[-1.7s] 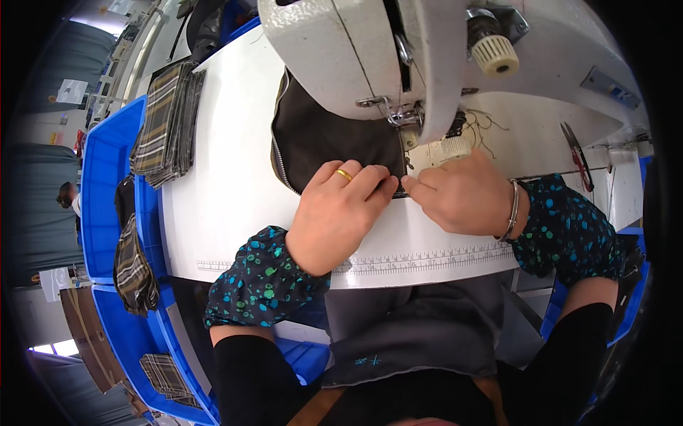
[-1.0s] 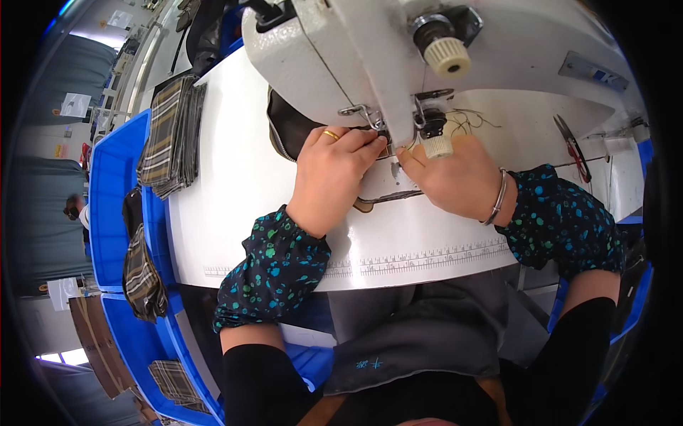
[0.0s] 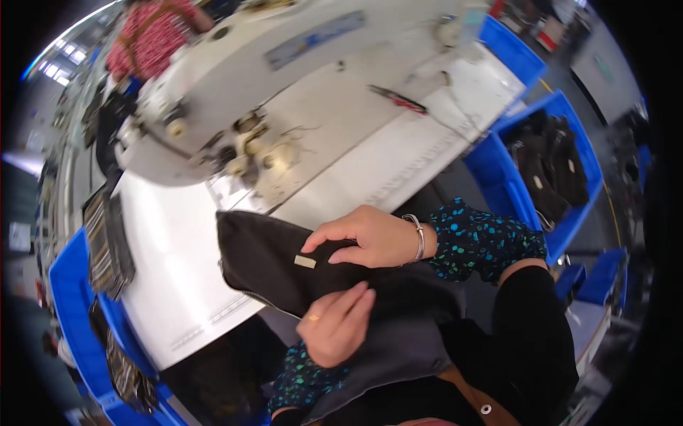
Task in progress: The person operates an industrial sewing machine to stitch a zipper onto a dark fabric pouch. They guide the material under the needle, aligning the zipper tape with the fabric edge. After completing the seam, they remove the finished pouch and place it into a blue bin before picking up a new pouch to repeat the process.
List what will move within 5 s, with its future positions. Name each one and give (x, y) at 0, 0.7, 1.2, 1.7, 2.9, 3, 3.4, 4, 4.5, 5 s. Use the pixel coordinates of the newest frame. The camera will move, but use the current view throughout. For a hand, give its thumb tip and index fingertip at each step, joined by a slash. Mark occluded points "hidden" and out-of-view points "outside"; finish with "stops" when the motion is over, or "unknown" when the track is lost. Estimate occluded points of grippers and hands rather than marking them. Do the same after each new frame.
dark zippered pouch: (290, 264) (561, 161) (555, 159) (546, 165) hidden hidden hidden hidden (523, 230) (523, 230)
plaid fabric panel: (102, 243) (102, 243) (102, 243) (98, 248) (220, 253) (219, 254) (215, 252) (221, 251) stops
dark zippered pouch: (128, 373) (128, 373) (128, 373) (128, 373) (125, 375) (127, 373) (85, 372) (258, 363) (272, 364) (269, 333)
left hand: (358, 299)/(366, 289) (274, 268)/(272, 259) (256, 275)/(249, 266) (114, 261)/(112, 261) (140, 360)/(130, 363) (137, 376)/(133, 380) (86, 411)/(83, 411) (250, 335)/(235, 340) (270, 341)/(254, 346) (263, 338)/(196, 307)
right hand: (342, 261)/(312, 245) (523, 184)/(529, 157) (527, 187)/(534, 167) (538, 161)/(543, 151) (297, 259)/(276, 226) (295, 261)/(272, 228) (290, 268)/(267, 231) (282, 324)/(235, 316) (277, 337)/(266, 327) (320, 280)/(303, 270)

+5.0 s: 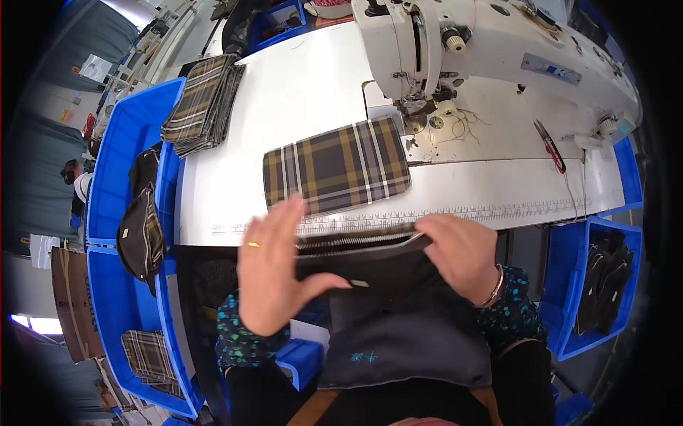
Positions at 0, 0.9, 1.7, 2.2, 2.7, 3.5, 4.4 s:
plaid fabric panel: (336, 167) (340, 163) (338, 187) (336, 192) (338, 189) (338, 189) (340, 177)
dark zippered pouch: (361, 266) (308, 208) (332, 178) (331, 182) (333, 180) (333, 177) (333, 165)
left hand: (342, 270)/(303, 203) (288, 204)/(259, 167) (388, 159)/(382, 138) (360, 120)/(358, 115) (376, 146)/(351, 132) (387, 139)/(379, 133) (389, 126)/(381, 116)
right hand: (426, 245)/(425, 226) (412, 184)/(394, 171) (410, 205)/(407, 193) (407, 198)/(401, 181) (408, 199)/(402, 182) (409, 196)/(406, 181) (411, 183)/(407, 169)

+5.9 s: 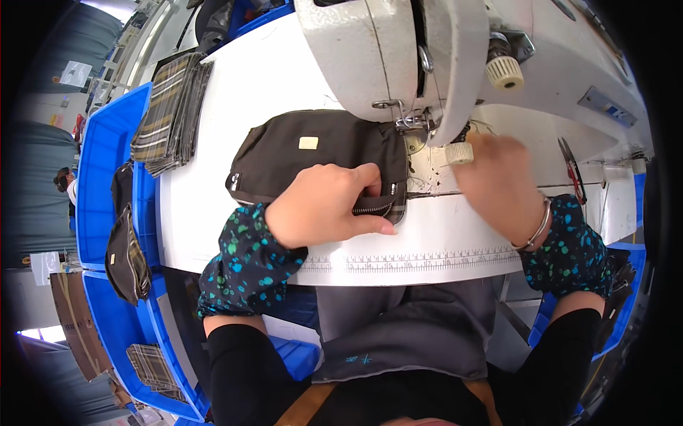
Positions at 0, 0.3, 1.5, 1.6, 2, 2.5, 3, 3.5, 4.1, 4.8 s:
plaid fabric panel: hidden hidden (321, 189) (321, 189) (320, 190) (320, 190) (321, 190) (322, 192) (320, 177) (322, 175)
dark zippered pouch: (317, 165) (321, 165) (323, 168) (323, 167) (321, 166) (321, 165) (321, 164) (322, 167) (318, 151) (321, 149)
left hand: (387, 227)/(368, 193) (391, 220)/(373, 191) (376, 210)/(388, 193) (378, 209)/(392, 192) (386, 213)/(393, 196) (382, 204)/(393, 181) (379, 199)/(399, 174) (383, 198)/(396, 185) (394, 172)/(401, 160) (388, 185)/(400, 164)
right hand: (459, 171)/(460, 168) (450, 182)/(454, 179) (422, 238)/(416, 216) (422, 239)/(415, 216) (420, 241)/(412, 218) (420, 238)/(411, 215) (418, 236)/(413, 217) (413, 234)/(407, 217) (418, 214)/(411, 193) (416, 216)/(411, 193)

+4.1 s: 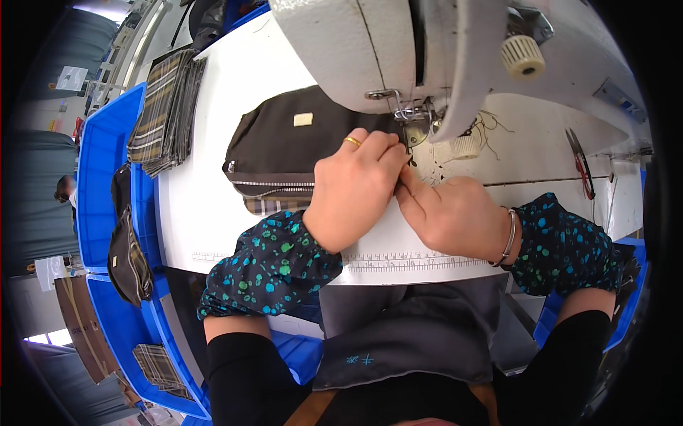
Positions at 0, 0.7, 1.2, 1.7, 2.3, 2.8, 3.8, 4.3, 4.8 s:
plaid fabric panel: (315, 174) (317, 171) (316, 170) (316, 167) (318, 166) (316, 169) (316, 172) (313, 151) (314, 158)
dark zippered pouch: (312, 146) (315, 143) (314, 143) (311, 143) (317, 142) (313, 142) (314, 146) (310, 127) (309, 133)
left hand: (393, 166)/(400, 152) (387, 180)/(399, 157) (389, 167)/(388, 146) (392, 145)/(385, 129) (334, 133)/(326, 126) (388, 177)/(399, 151) (386, 181)/(401, 154) (379, 162)/(392, 140) (373, 172)/(393, 152)

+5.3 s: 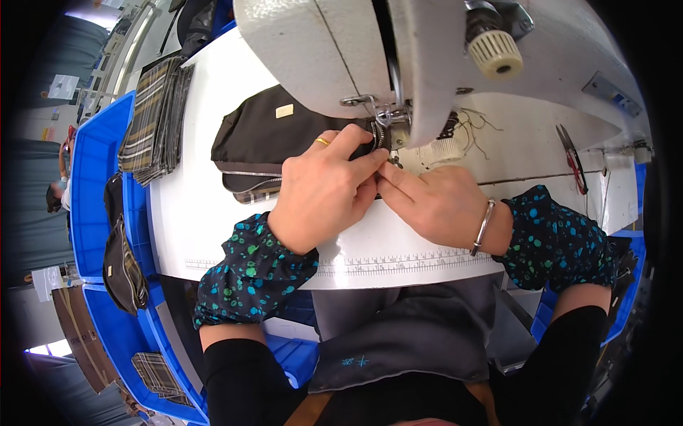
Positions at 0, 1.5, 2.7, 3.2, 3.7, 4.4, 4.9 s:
plaid fabric panel: (301, 163) (322, 206) (340, 216) (351, 212) (360, 206) (355, 197) (348, 192)
dark zippered pouch: (296, 138) (306, 192) (319, 204) (315, 215) (325, 216) (327, 211) (328, 205)
left hand: (365, 177)/(380, 154) (350, 157)/(369, 135) (377, 175)/(378, 142) (322, 152)/(311, 146) (336, 165)/(341, 149) (359, 201)/(379, 182) (368, 186)/(387, 168)
right hand: (401, 201)/(389, 182) (397, 192)/(376, 174) (402, 183)/(401, 177) (401, 179)/(403, 174) (395, 229)/(399, 222) (401, 232)/(401, 218) (403, 223)/(402, 207)

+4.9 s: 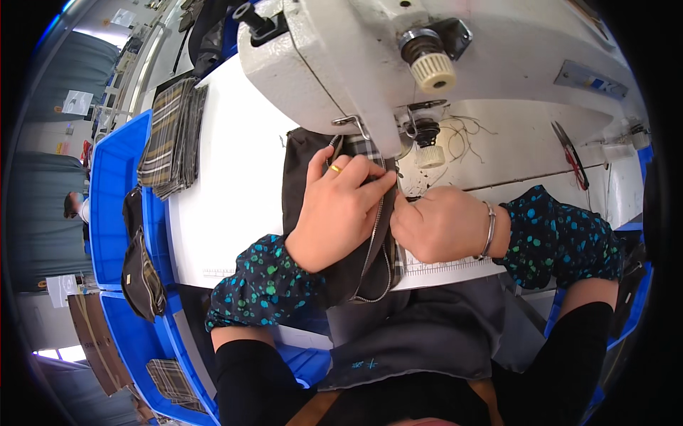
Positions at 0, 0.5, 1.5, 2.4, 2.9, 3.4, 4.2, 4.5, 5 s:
plaid fabric panel: (354, 202) (352, 187) hidden hidden hidden (365, 162) (365, 174) (361, 163) (362, 164)
dark zippered pouch: (336, 215) (334, 202) (329, 173) (336, 176) (322, 153) (321, 155) (319, 161) stops
left hand: (372, 196)/(389, 178) (373, 209)/(384, 195) (368, 167)/(376, 152) (348, 177)/(345, 179) (381, 202)/(407, 165) (377, 200)/(393, 175) (351, 204)/(359, 180) (366, 220)/(375, 200) (377, 222)/(391, 204)
right hand: (408, 230)/(406, 215) (410, 247)/(409, 228) (406, 203)/(408, 191) (402, 215)/(403, 210) (408, 206)/(405, 200) (409, 195)/(408, 191) (425, 218)/(414, 198) (416, 230)/(404, 207) (414, 251)/(405, 226)

